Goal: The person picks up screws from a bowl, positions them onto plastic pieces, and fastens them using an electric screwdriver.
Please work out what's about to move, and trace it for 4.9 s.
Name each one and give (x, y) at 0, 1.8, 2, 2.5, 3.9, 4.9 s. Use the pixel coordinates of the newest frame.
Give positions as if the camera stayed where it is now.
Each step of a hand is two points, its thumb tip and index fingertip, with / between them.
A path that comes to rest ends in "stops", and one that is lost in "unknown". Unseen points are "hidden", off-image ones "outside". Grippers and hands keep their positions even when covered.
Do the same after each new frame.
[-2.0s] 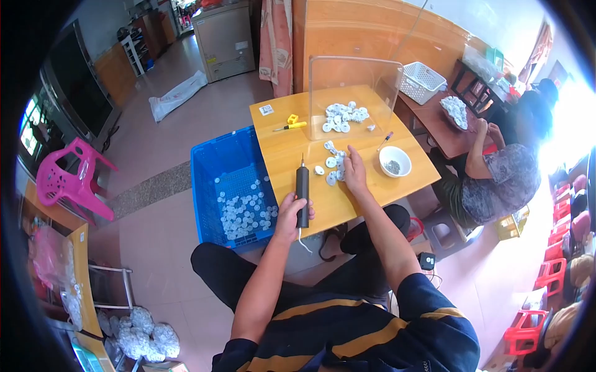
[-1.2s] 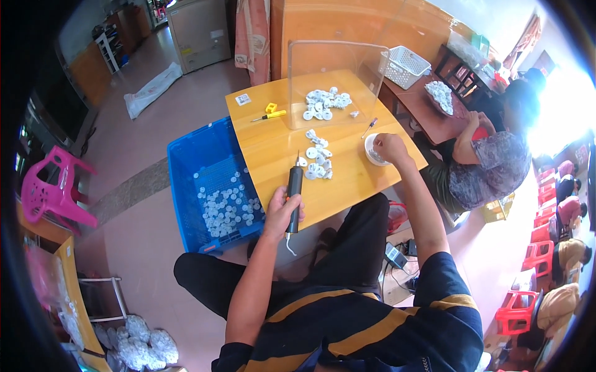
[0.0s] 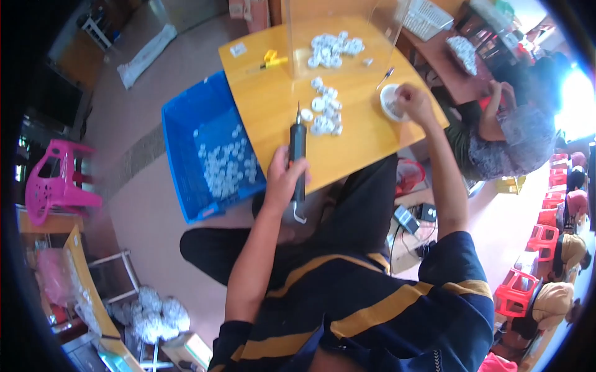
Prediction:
black electric screwdriver: (297, 160) (310, 163) (312, 164) (307, 170) (311, 172) (318, 175)
left hand: (305, 159)/(301, 153) (313, 159)/(319, 152) (314, 160)/(319, 155) (311, 163)/(316, 153) (312, 172)/(316, 158) (321, 174)/(320, 157)
right hand: (399, 97)/(399, 95) (333, 101)/(333, 99) (334, 106)/(336, 103) (330, 119)/(331, 115) (348, 123)/(346, 113) (350, 128)/(347, 122)

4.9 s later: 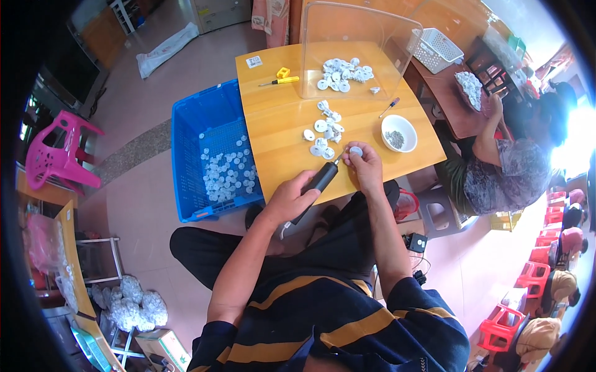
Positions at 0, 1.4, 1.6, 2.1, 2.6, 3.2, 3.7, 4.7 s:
round white plastic piece: (356, 152) (352, 154) (352, 155) (352, 156) (352, 155) (351, 156) (351, 155) (355, 137)
right hand: (350, 151)/(348, 144) (347, 154)/(345, 147) (347, 154)/(345, 148) (347, 155)/(346, 148) (347, 155)/(345, 148) (345, 156)/(344, 147) (345, 155)/(343, 148) (387, 130)/(388, 124)

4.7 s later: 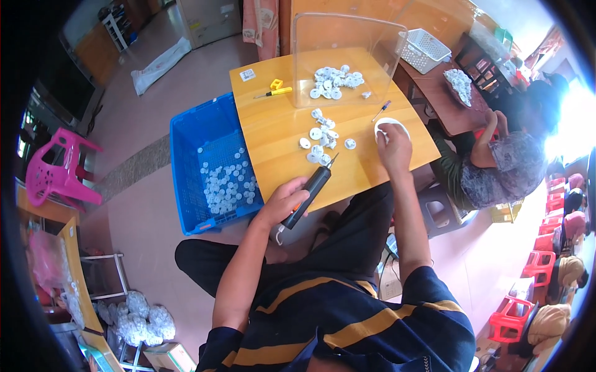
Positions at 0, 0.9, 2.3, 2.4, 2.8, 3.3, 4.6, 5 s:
round white plastic piece: (325, 160) (325, 160) (325, 160) (325, 160) (325, 160) (321, 158) (344, 156) (344, 155)
left hand: (307, 194)/(315, 185) (308, 193)/(315, 183) (310, 197)/(316, 186) (309, 197)/(316, 186) (307, 195)/(313, 184) (296, 187)/(304, 176) (313, 196)/(316, 184) (312, 197)/(316, 185)
right hand: (382, 134)/(382, 128) (385, 132)/(387, 134) (343, 154)/(343, 150) (343, 154)/(343, 150) (342, 151)/(342, 148) (323, 165)/(324, 153) (341, 159)/(341, 150) (341, 158)/(340, 150)

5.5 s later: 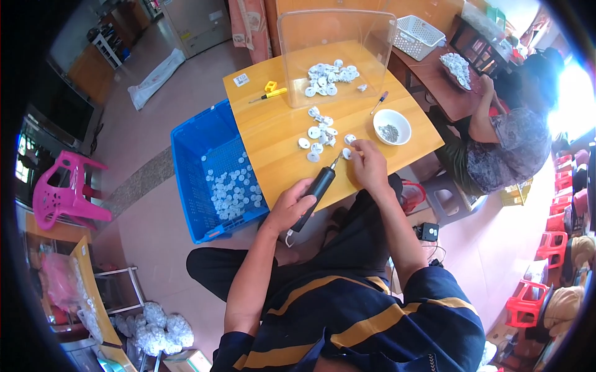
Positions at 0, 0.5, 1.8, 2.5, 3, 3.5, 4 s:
right hand: (353, 151)/(356, 145) (346, 146)/(342, 152) (343, 153)/(344, 145) stops

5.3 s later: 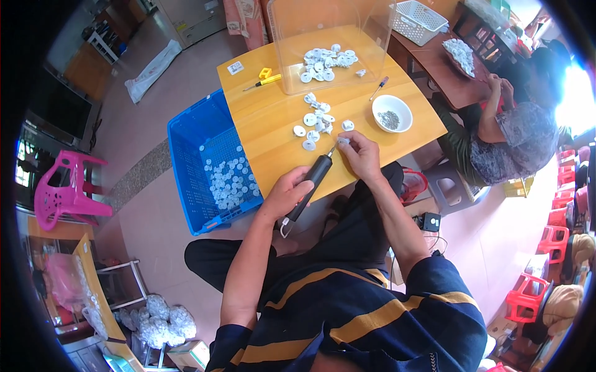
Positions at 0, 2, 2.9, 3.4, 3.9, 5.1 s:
round white plastic piece: (343, 140) (343, 142) (348, 118) (342, 112) stops
right hand: (341, 144)/(341, 138) (341, 144)/(340, 140) (351, 136)/(345, 124) (375, 113)/(375, 106) (383, 114)/(385, 114) (384, 111)/(384, 111)

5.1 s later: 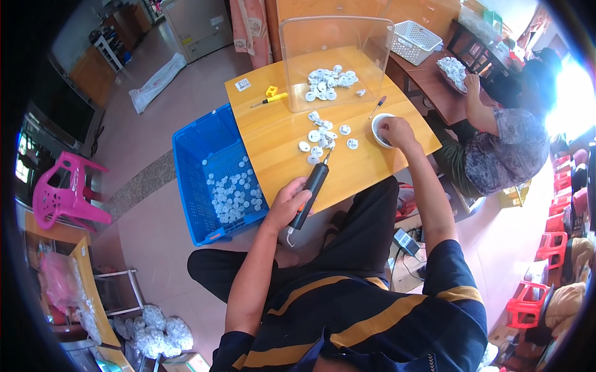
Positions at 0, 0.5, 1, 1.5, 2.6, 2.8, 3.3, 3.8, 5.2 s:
round white plastic piece: (313, 159) (313, 159) (313, 159) (313, 159) (313, 159) (314, 158) (318, 157) (345, 153) (345, 153)
right hand: (383, 129)/(383, 129) (381, 131)/(384, 131) (378, 123)/(378, 122) (344, 145)/(344, 143) (337, 143)/(335, 138) (326, 155)/(326, 149) (318, 161)/(319, 155) (340, 155)/(341, 146) (342, 157)/(340, 149)

